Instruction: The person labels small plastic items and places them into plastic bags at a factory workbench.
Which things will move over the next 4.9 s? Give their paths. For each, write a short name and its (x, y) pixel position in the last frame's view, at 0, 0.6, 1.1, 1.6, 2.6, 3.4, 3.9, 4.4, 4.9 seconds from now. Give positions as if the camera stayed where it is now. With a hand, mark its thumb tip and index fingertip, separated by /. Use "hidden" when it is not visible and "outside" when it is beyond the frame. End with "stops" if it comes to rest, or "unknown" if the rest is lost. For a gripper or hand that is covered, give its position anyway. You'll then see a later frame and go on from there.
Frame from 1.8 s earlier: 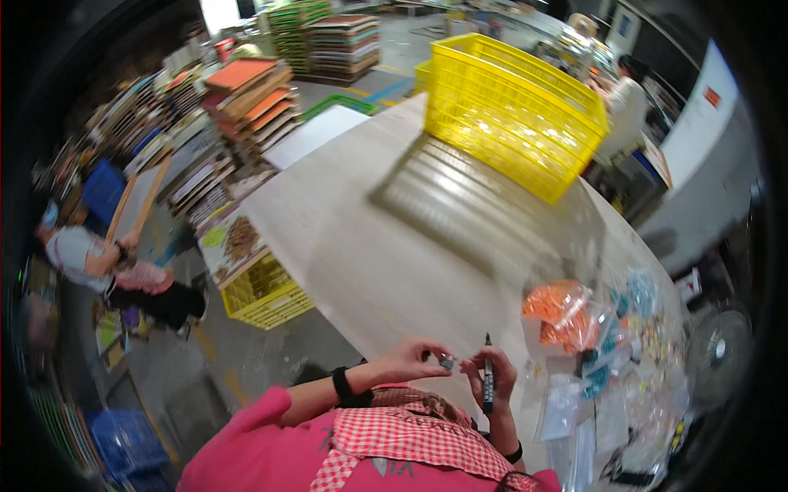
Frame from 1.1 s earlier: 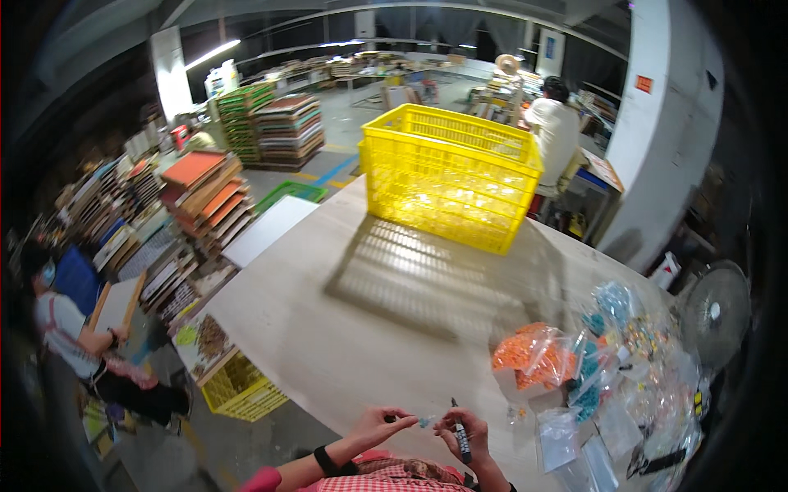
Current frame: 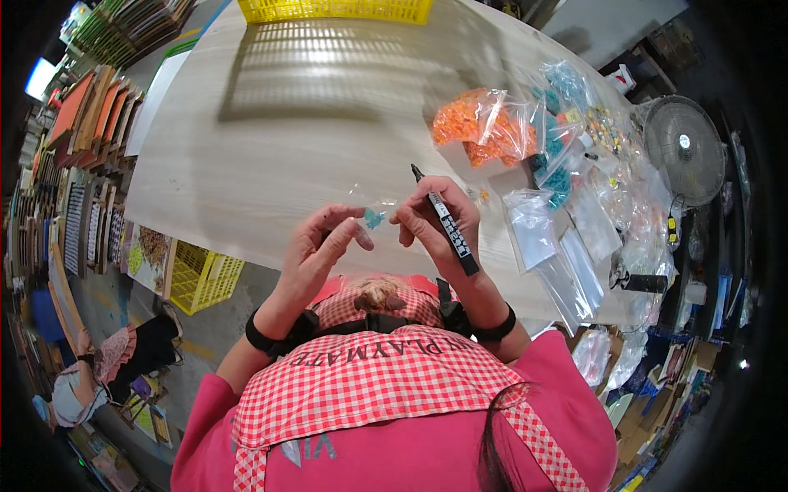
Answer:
small clear bag of teal pieces: (371, 213) (368, 213) (360, 222) (349, 239) (356, 231) (352, 237) stops
black marker pen: (447, 223) (441, 220) (401, 237) (371, 254) (372, 258) (375, 268) (369, 268) (365, 263) (370, 271)
left hand: (352, 223)/(365, 214) (347, 226)/(348, 221) (346, 238)/(352, 239) (318, 268)/(337, 253) (329, 266)/(341, 252) (323, 261)/(338, 253) stops
right hand: (402, 213)/(413, 196) (403, 204)/(412, 194) (370, 233)/(378, 219) (364, 245)/(367, 234) (370, 242)/(372, 235) (366, 252)/(371, 243) (359, 253)/(363, 241) (358, 250)/(361, 237) (362, 254)/(366, 243)

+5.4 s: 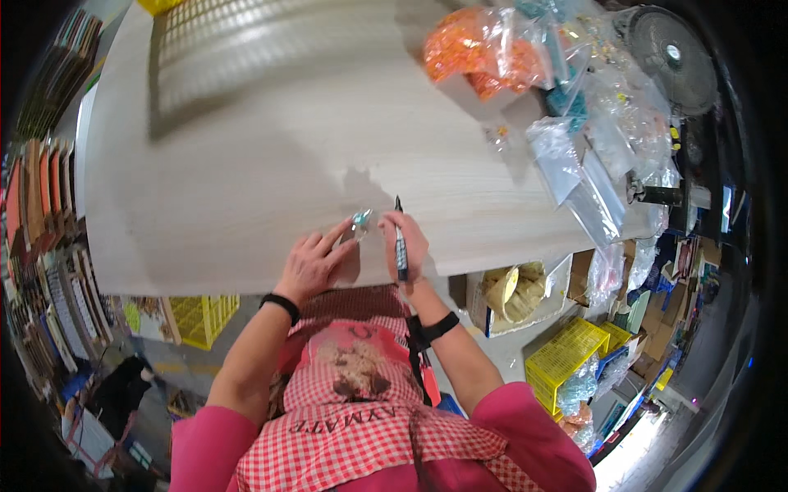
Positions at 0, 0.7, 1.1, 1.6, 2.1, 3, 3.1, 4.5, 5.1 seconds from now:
small clear bag of teal pieces: (362, 224) (360, 220) (358, 223) (358, 224) (362, 224) (362, 224) (362, 224) (361, 205) (329, 266)
black marker pen: (400, 242) (380, 242) (376, 245) (385, 244) (378, 260) (379, 256) (380, 256) (405, 232) (422, 287)
left hand: (337, 258)/(354, 241) (334, 261)/(351, 243) (329, 263)/(347, 247) (329, 259)/(345, 246) (332, 262)/(346, 242) (339, 258)/(354, 241) (338, 258)/(354, 242) (312, 237)/(318, 230) (308, 286)/(305, 281)
right hand: (382, 227)/(385, 218) (374, 227)/(377, 218) (371, 229)/(374, 218) (375, 228)/(378, 220) (363, 244)/(367, 232) (365, 242)/(369, 237) (365, 241)/(369, 236) (378, 216)/(388, 203) (352, 248)/(386, 220)

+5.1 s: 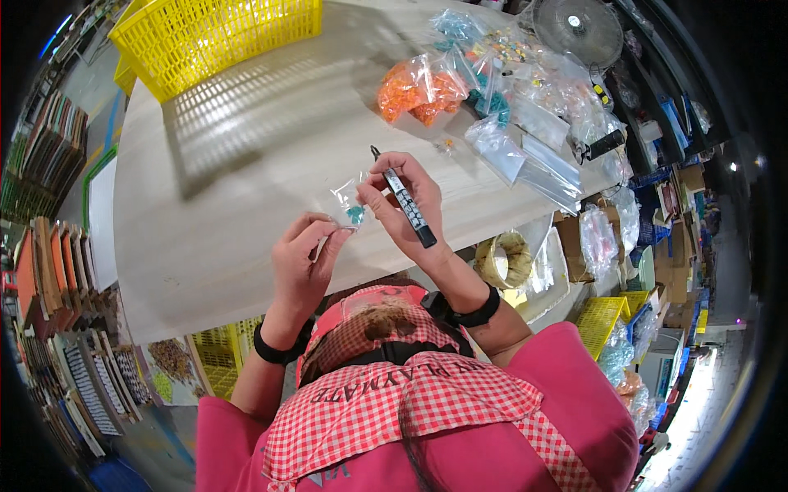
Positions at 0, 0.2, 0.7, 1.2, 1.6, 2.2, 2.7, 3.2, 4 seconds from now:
small clear bag of teal pieces: (351, 207) (351, 197) (399, 173) (425, 164) (439, 173) (443, 169) (445, 171) (442, 175) (448, 172)
black marker pen: (405, 200) (428, 190) (473, 169) (488, 171) (503, 169) (507, 163) (505, 163) (504, 199) (507, 201)
black marker cap: (327, 239) (333, 229) (356, 195) (386, 185) (397, 181) (402, 181) hidden hidden hidden
left hand: (340, 230)/(337, 231) (341, 221)/(340, 222) (390, 175)/(396, 177) (428, 176)/(429, 166) (438, 181)/(440, 166) (437, 172)/(439, 165) (423, 149)/(439, 150) (429, 154)/(438, 142) (434, 160)/(441, 141)
right hand: (362, 187)/(376, 168) (376, 169)/(393, 155) (425, 150)/(437, 133) (450, 152)/(461, 138) (463, 147)/(476, 138) (468, 140)/(483, 127) (463, 145)/(480, 129) (470, 184)/(488, 150) (464, 177)/(485, 163)

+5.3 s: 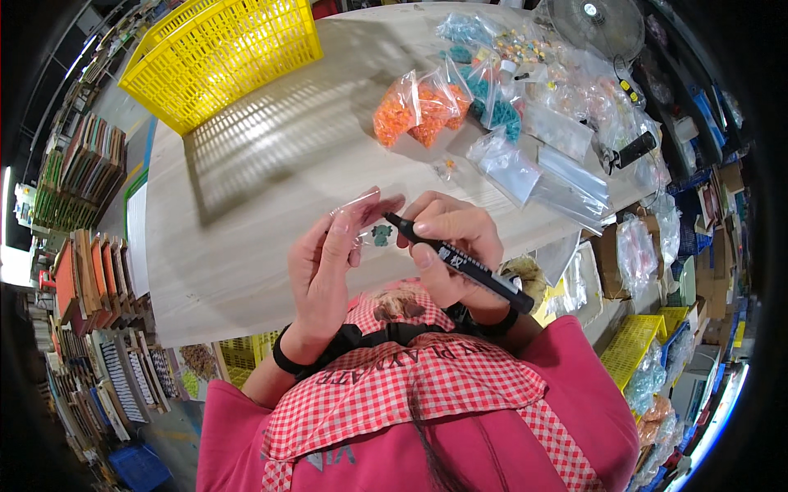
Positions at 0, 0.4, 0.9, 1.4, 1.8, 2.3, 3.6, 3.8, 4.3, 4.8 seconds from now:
small clear bag of teal pieces: (373, 224) (375, 232) (375, 230) (377, 231) (378, 219) (381, 204) (404, 182) (380, 198) (369, 198) (367, 203)
black marker pen: (458, 261) (446, 275) (439, 272) (445, 270) (509, 224) (454, 215) (465, 185) (460, 192) (446, 215) (427, 222)
black marker cap: hidden hidden hidden hidden hidden hidden (341, 246) (359, 235) (352, 246) (348, 253)
left hand: (341, 217)/(371, 194) (349, 225)/(375, 195) (350, 226)/(374, 201) (348, 224)/(372, 199) (339, 213)/(367, 192) (342, 208)/(365, 185) (341, 214)/(364, 197) (382, 229)/(390, 208) (377, 226)/(395, 215) (372, 235)/(381, 233)
right hand: (405, 248)/(421, 223) (391, 256)/(407, 239) (384, 244)/(402, 236) (390, 244)/(408, 233) (476, 195)/(475, 171) (400, 194)/(417, 170) (426, 184)/(437, 174) (404, 189)/(418, 177) (393, 203)/(406, 195) (379, 220)/(391, 199)

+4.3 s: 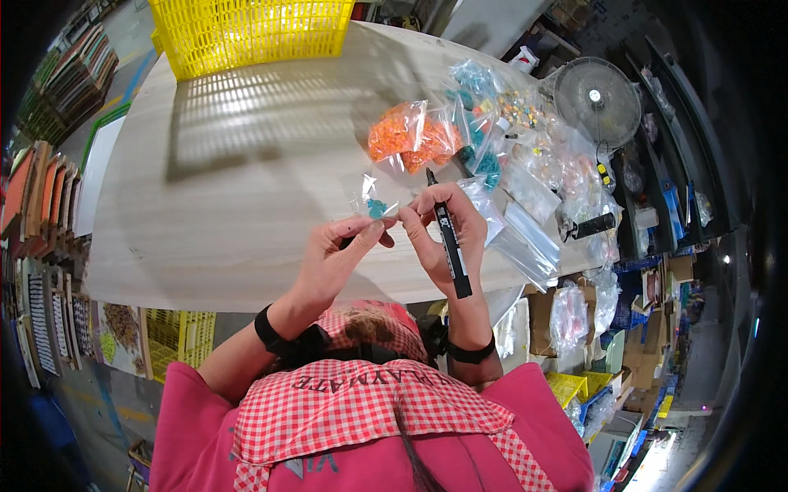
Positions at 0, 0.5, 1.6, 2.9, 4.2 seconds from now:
small clear bag of teal pieces: (376, 202) (370, 205) (357, 202) (325, 258) (325, 258)
black marker pen: (448, 236) (429, 237) (436, 234) (359, 273) (353, 285)
black marker cap: (346, 242) (338, 248) (326, 244) (293, 279) hidden
left hand: (379, 229)/(395, 224) (368, 236)/(374, 237) (355, 228)/(370, 232) (311, 273)/(306, 260) (314, 291)/(322, 276)
right hand: (402, 212)/(417, 208) (384, 224)/(401, 208) (389, 216)/(402, 203) (342, 262)/(348, 258) (332, 275)/(337, 271)

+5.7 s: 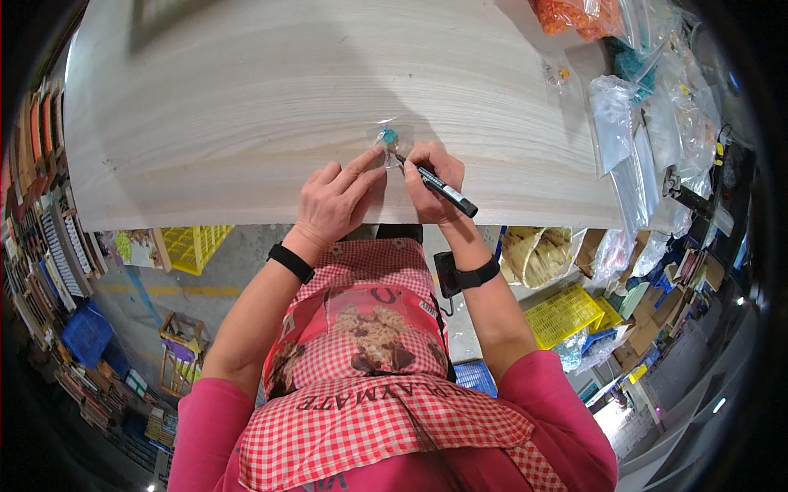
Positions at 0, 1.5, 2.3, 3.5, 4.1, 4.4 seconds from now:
black marker pen: (438, 186) (433, 185) (434, 183) (432, 273) (343, 328) (317, 321)
black marker cap: hidden hidden hidden (291, 219) (261, 340) hidden
left hand: (364, 188)/(380, 171) (361, 189)/(382, 170) (366, 189)/(382, 170) (295, 238)/(313, 206) (273, 328)/(277, 305) (291, 333)/(288, 306)
right hand: (405, 166)/(412, 166) (408, 164)/(417, 164) (408, 159)/(415, 159) (391, 252)/(377, 257) (333, 390)/(339, 358) (345, 363)/(341, 331)

